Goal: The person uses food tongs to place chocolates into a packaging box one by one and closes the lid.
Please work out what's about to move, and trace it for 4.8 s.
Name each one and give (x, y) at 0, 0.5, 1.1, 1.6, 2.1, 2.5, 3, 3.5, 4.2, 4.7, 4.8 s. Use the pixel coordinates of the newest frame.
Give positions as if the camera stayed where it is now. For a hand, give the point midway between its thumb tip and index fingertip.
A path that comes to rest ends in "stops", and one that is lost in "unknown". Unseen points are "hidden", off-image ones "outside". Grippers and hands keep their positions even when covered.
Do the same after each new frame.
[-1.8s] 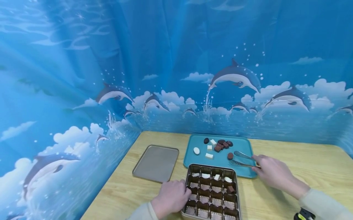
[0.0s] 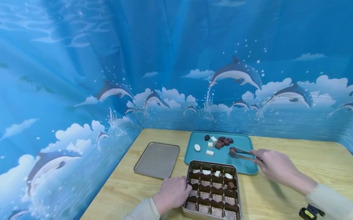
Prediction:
metal food tongs: (246, 155) (239, 164) (234, 179) (233, 181) (232, 181) (235, 163) (234, 149) (228, 147) stops
oval milk chocolate: (232, 151) (225, 162) (219, 177) (218, 180) (218, 184) stops
right hand: (251, 157) (247, 165) (240, 180) (240, 182) (240, 181) (242, 164) (239, 151) (233, 148) (233, 150) (237, 149) (237, 150)

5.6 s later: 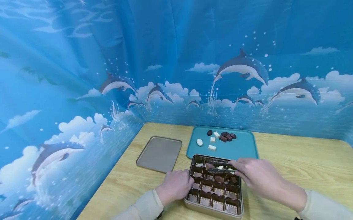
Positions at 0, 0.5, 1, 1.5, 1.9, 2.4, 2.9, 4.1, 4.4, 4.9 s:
metal food tongs: (224, 167) (222, 171) (228, 160) (238, 145) (238, 141) (223, 136) (218, 132) (217, 134) (219, 137) (218, 149)
brown chocolate piece: (210, 166) (209, 175) stops
oval dark chocolate: (210, 133) (210, 133) (210, 133) (210, 133) (210, 133) (210, 133) (210, 133) (209, 132) (210, 134) (206, 147)
right hand: (232, 168) (230, 172) (235, 162) (244, 147) (244, 143) (229, 136) (222, 135) (222, 135) (224, 138) (224, 149)

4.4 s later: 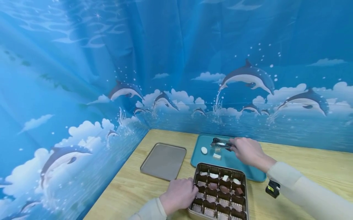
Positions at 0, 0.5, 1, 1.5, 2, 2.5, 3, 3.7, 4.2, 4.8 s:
metal food tongs: (224, 144) (223, 156) (216, 174) (215, 177) (233, 161) (242, 155) (233, 158) (232, 158) (242, 157) (250, 177)
oval dark chocolate: (215, 141) (211, 155) (203, 173) (201, 182) stops
rectangular white chocolate: (217, 156) (217, 156) (217, 156) (217, 156) (217, 156) (217, 156) (217, 156) (219, 156) (225, 153) (231, 173)
right hand: (229, 145) (230, 157) (224, 173) (222, 176) (240, 162) (248, 157) (237, 158) (238, 159) (248, 158) (260, 178)

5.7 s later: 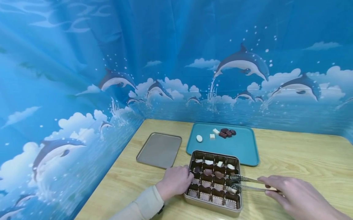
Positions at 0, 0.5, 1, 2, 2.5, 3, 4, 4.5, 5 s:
metal food tongs: (251, 185) (244, 164) (231, 140) (222, 138) (223, 138) (226, 140) (228, 143) (233, 145) (236, 166)
square white chocolate: (212, 136) (212, 136) (212, 136) (212, 136) (213, 139) (215, 140) (217, 141) (221, 141) (222, 162)
right hand: (261, 188) (251, 166) (237, 141) (226, 139) (228, 140) (233, 142) (232, 144) (240, 145) (246, 167)

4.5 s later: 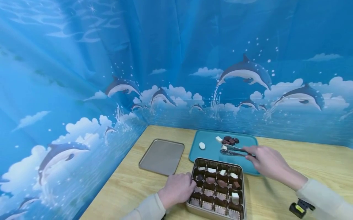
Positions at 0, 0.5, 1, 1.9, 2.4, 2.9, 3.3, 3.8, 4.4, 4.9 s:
metal food tongs: (236, 152) (239, 173) (240, 191) (230, 145) (226, 140) (222, 141) (224, 146) (225, 145) (227, 146) (229, 152)
square white chocolate: (224, 148) (225, 169) (224, 187) (221, 195) stops
white chocolate block: (219, 139) (219, 139) (219, 139) (219, 139) (219, 139) (217, 140) (216, 141) (213, 143) (214, 144) (213, 148)
right hand: (243, 153) (250, 175) (248, 193) (236, 148) (230, 142) (228, 147) (229, 149) (229, 148) (233, 148) (235, 153)

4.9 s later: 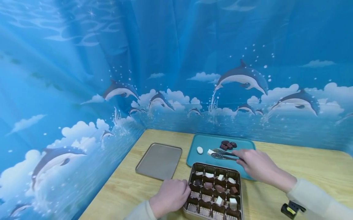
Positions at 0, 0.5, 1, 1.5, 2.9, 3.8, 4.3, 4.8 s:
metal food tongs: (227, 156) (227, 174) (225, 190) (222, 193) (210, 149) stops
white chocolate block: (211, 152) (209, 171) (208, 187) (205, 194) stops
right hand: (233, 157) (236, 176) (235, 191) (231, 195) (215, 152) (214, 154) (213, 152) (215, 151)

